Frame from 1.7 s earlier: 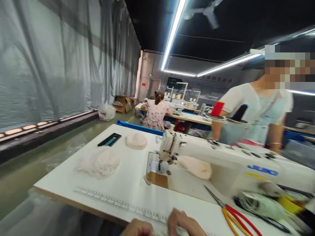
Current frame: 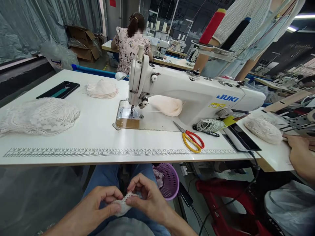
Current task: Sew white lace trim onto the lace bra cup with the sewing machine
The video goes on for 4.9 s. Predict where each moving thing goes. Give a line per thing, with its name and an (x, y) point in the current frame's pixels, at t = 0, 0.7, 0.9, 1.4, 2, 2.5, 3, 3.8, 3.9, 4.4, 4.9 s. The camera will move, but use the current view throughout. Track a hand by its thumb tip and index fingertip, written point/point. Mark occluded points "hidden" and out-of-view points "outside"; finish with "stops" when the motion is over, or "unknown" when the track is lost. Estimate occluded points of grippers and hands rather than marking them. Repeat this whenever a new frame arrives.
white lace bra cup piece: (123, 204) (123, 205) (123, 206) (122, 210) (121, 212) (120, 201) (117, 204) (121, 201) (121, 201) (123, 204) (124, 205)
left hand: (123, 202)/(123, 208) (127, 205)/(124, 218) (125, 206)/(124, 214) (122, 206)/(120, 220) (117, 208)/(115, 226) (115, 207)/(121, 206) (124, 198)/(125, 196) (124, 194)/(123, 203) (124, 194)/(123, 203) (127, 192)/(125, 205) (129, 195)/(125, 202)
right hand: (125, 202)/(130, 191) (120, 213)/(124, 202) (121, 209)/(129, 204) (122, 206)/(130, 205) (120, 213)/(126, 205) (123, 198)/(123, 202) (129, 193)/(124, 199) (124, 202)/(129, 202) (125, 201)/(129, 202) (128, 201)/(131, 203) (124, 201)/(129, 203)

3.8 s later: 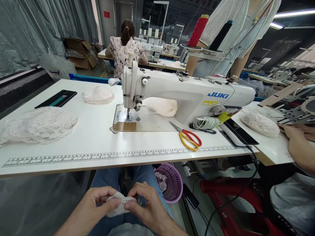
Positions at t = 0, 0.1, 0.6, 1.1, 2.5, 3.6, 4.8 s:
white lace bra cup piece: (120, 204) (120, 204) (122, 207) (123, 208) (124, 219) (125, 216) (124, 217)
left hand: (122, 196)/(122, 206) (123, 197)/(122, 206) (126, 194)/(124, 208) (127, 197)/(125, 204) (127, 213)/(128, 224) (128, 211)/(129, 213) (128, 210)/(125, 223)
right hand: (123, 205)/(128, 204) (124, 204)/(128, 205) (126, 203)/(130, 206) (122, 204)/(128, 205) (134, 197)/(132, 208) outside/(133, 221) (123, 217)/(130, 212)

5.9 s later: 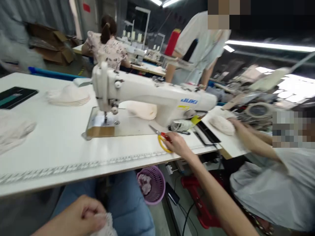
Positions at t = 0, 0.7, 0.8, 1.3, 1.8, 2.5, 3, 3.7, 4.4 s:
white lace bra cup piece: (105, 227) outside outside outside outside outside outside outside outside
red and yellow scissors: (163, 138) (138, 226) (137, 227) (136, 227) (137, 229) (132, 232) (130, 231) (133, 235) (141, 213)
left hand: (108, 222)/(100, 234) outside (99, 235)/outside (100, 231)/outside outside outside outside outside/(105, 221) outside/(110, 214)
right hand: (165, 142)/(164, 140) outside/(137, 215) outside/(136, 218) outside/(136, 219) outside/(140, 223) outside/(132, 225) outside/(137, 231) outside/(134, 227) (139, 233)/(143, 212)

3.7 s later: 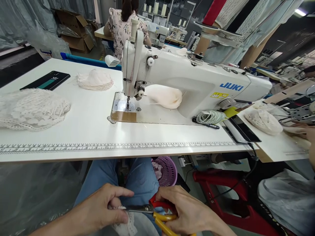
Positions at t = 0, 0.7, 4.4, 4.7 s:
white lace bra cup piece: (126, 224) (130, 217) hidden hidden
red and yellow scissors: (157, 212) (167, 197) (193, 133) (193, 133)
sheer white mesh piece: hidden hidden (166, 98) (198, 125)
left hand: (127, 217)/(129, 193) (131, 210)/(133, 188) (163, 106)/(168, 105) (165, 107)/(168, 107)
right hand: (165, 231)/(156, 205) (163, 212)/(166, 195) (185, 100)/(178, 99) (215, 101)/(207, 112)

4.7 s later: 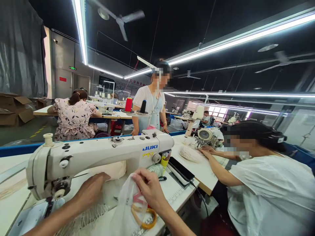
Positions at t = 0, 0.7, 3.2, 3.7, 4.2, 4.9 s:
sheer white mesh piece: (128, 206) outside hidden hidden hidden hidden
sheer white mesh piece: hidden hidden (105, 175) (116, 179) outside outside
left hand: (104, 185)/(111, 180) outside (86, 207)/(99, 191) (100, 185)/(106, 178) outside outside
right hand: (135, 173)/(135, 183) (117, 223)/(125, 234) (109, 179)/(107, 182) (128, 187)/(125, 187) outside outside

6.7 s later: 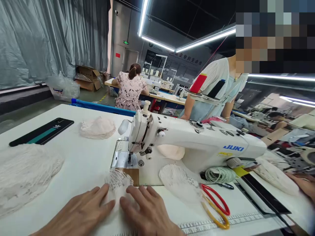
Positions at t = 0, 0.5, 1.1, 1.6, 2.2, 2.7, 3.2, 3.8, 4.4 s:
white lace bra cup piece: (117, 193) (116, 192) (123, 186) (121, 186) (121, 184) (119, 182) (119, 181) (126, 182) (132, 174)
right hand: (129, 211)/(123, 201) (132, 198)/(126, 198) (139, 184)/(134, 191) (134, 186)/(133, 186) (133, 183)/(134, 181) (131, 172)/(125, 171) (132, 174)/(126, 173) (127, 177)/(132, 171) (138, 166)/(140, 169)

